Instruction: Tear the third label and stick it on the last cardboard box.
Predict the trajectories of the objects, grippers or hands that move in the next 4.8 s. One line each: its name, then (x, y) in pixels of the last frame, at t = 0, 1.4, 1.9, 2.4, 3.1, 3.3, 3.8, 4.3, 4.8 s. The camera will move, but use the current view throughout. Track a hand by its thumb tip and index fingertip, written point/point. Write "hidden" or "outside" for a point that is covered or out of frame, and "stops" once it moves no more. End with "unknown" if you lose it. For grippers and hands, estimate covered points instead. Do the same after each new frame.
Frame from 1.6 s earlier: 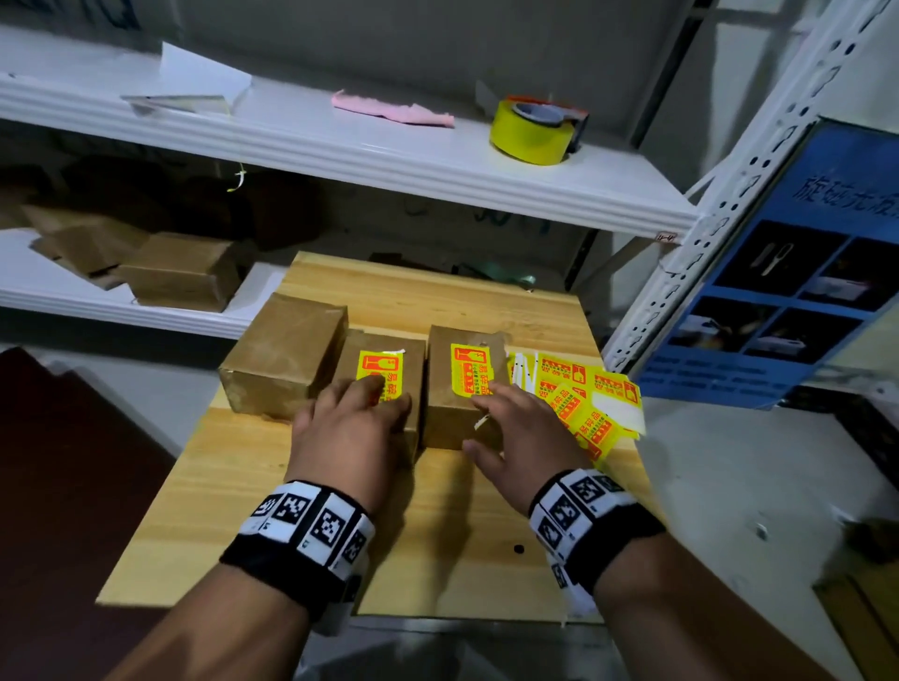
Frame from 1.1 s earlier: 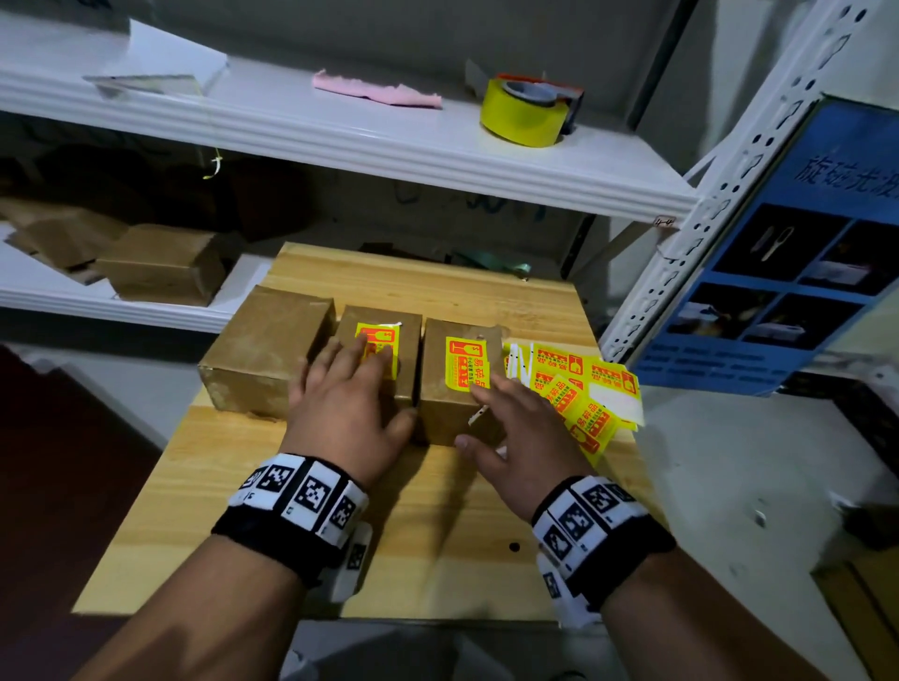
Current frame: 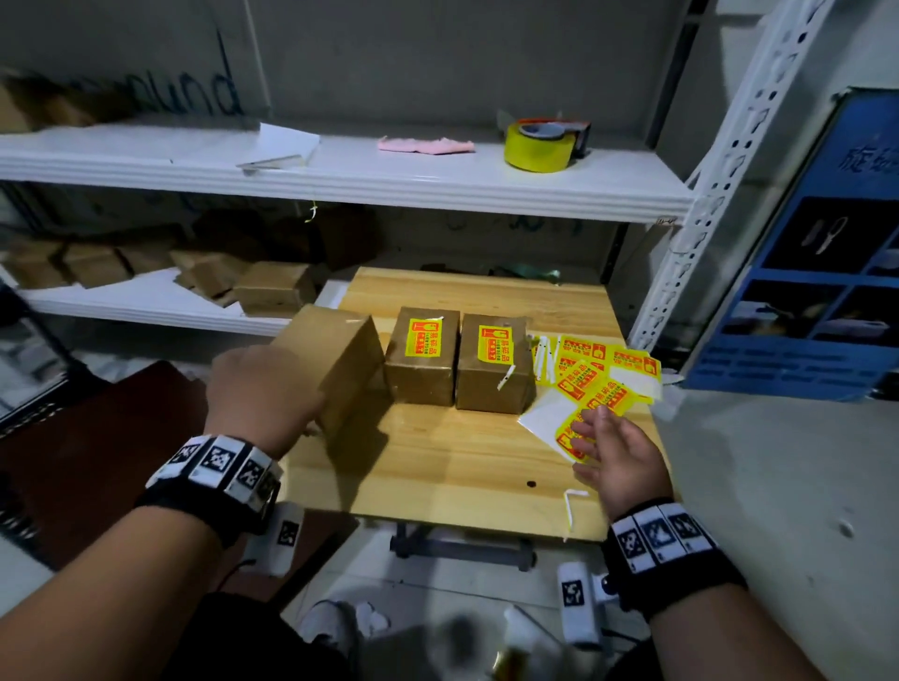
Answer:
larger brown cardboard box: (326, 362) (457, 418) stops
sheet of yellow fragile labels: (576, 411) (579, 404) (591, 423) (579, 407) (580, 402) (592, 413) (589, 452) (588, 465) (590, 455)
left hand: (322, 397)/(292, 358) (571, 450)/(569, 428) (580, 473)/(573, 436) (581, 434)/(586, 438) (598, 437)/(599, 438) (613, 430)/(616, 438) (626, 427)/(616, 438) (615, 416)/(605, 432) (572, 380)/(575, 399)
right hand: (600, 407)/(580, 415) (689, 404)/(656, 420) (655, 427)/(635, 443) (657, 431)/(638, 450) (638, 421)/(631, 429) (643, 417)/(637, 428) (649, 411)/(642, 429) (632, 429)/(638, 435) (664, 431)/(654, 443)

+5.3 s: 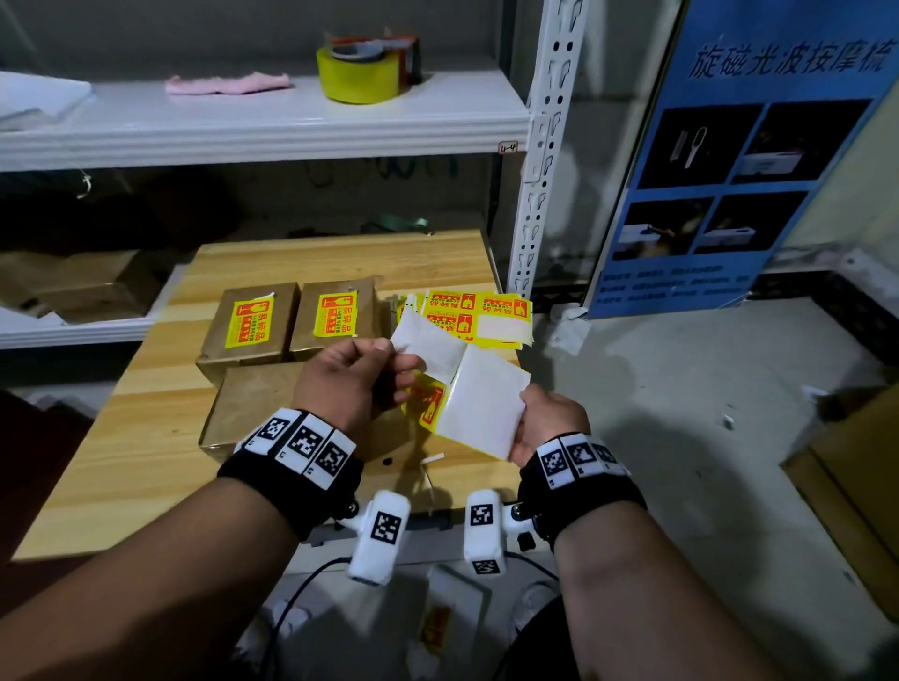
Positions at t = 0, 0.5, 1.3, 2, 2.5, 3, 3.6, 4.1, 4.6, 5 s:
larger brown cardboard box: (260, 406) (260, 406) (260, 406) (260, 406) (260, 406) (260, 406) (264, 412) (278, 412) stops
sheet of yellow fragile labels: (468, 396) (461, 370) (513, 379) (415, 425) (461, 405) stops
single yellow fragile label: (427, 345) (428, 353) (428, 396) (301, 380) (273, 388) (276, 395) (280, 399) (294, 403) stops
left hand: (383, 345)/(392, 352) (434, 386)/(416, 399) (412, 396)/(380, 382) (280, 369)/(267, 348) (243, 377)/(210, 355) (255, 391)/(205, 369) (252, 384)/(210, 394) (258, 372)/(222, 398) (259, 374)/(219, 399) (258, 348)/(242, 379)
right hand: (519, 392)/(510, 410) (524, 344)/(496, 381) (505, 369)/(500, 385) (384, 342)/(382, 391) (311, 370)/(322, 392) (308, 383)/(321, 395) (306, 381)/(342, 346) (308, 370)/(348, 351) (271, 400)/(348, 341) (281, 396)/(347, 342)

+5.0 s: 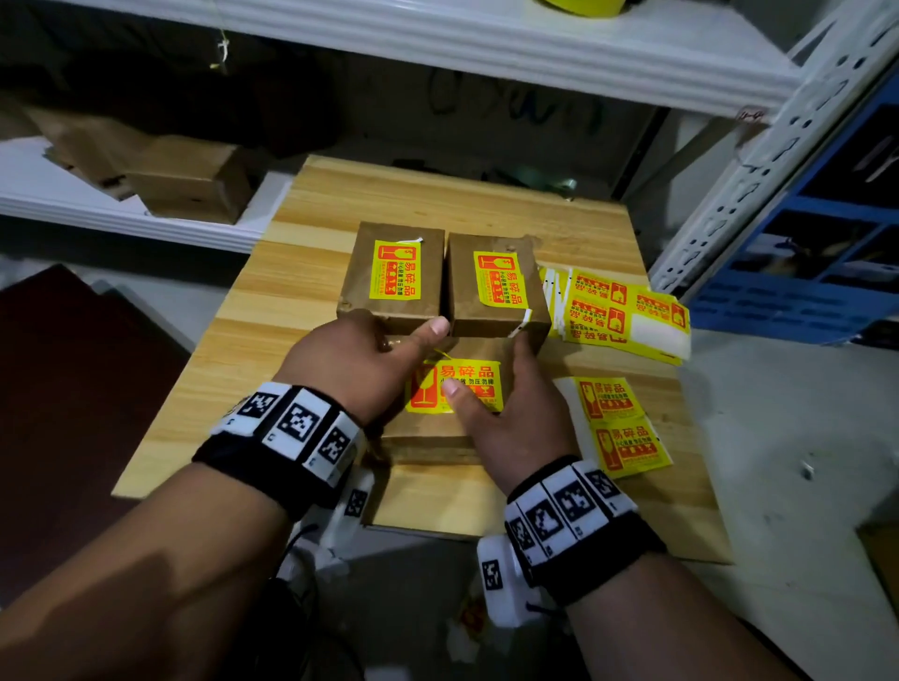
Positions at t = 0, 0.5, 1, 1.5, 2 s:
larger brown cardboard box: (444, 399) (441, 399) (445, 403) (418, 426) (284, 363)
single yellow fragile label: (454, 386) (451, 386) (452, 386) (427, 404) (302, 337)
left hand: (442, 319)/(391, 344) (422, 340)/(371, 359) (412, 341)/(371, 359) (386, 402)/(371, 348) (257, 386)/(212, 354)
right hand: (447, 379)/(518, 325) (457, 378)/(459, 341) (486, 372)/(513, 324) (445, 446)/(491, 361) (357, 411)/(435, 312)

